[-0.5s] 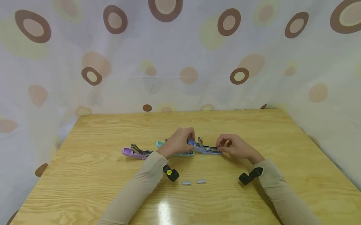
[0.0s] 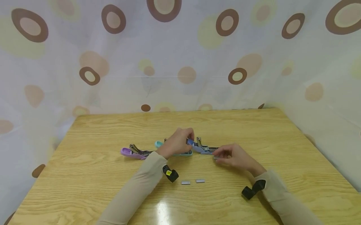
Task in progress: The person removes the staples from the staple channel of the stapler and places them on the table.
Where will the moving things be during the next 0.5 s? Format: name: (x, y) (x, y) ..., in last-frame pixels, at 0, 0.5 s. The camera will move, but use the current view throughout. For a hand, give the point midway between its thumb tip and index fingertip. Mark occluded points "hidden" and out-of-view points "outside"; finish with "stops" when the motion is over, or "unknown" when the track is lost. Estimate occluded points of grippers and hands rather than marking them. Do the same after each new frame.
silver strip of staples: (217, 158) (213, 176)
right hand: (217, 157) (214, 174)

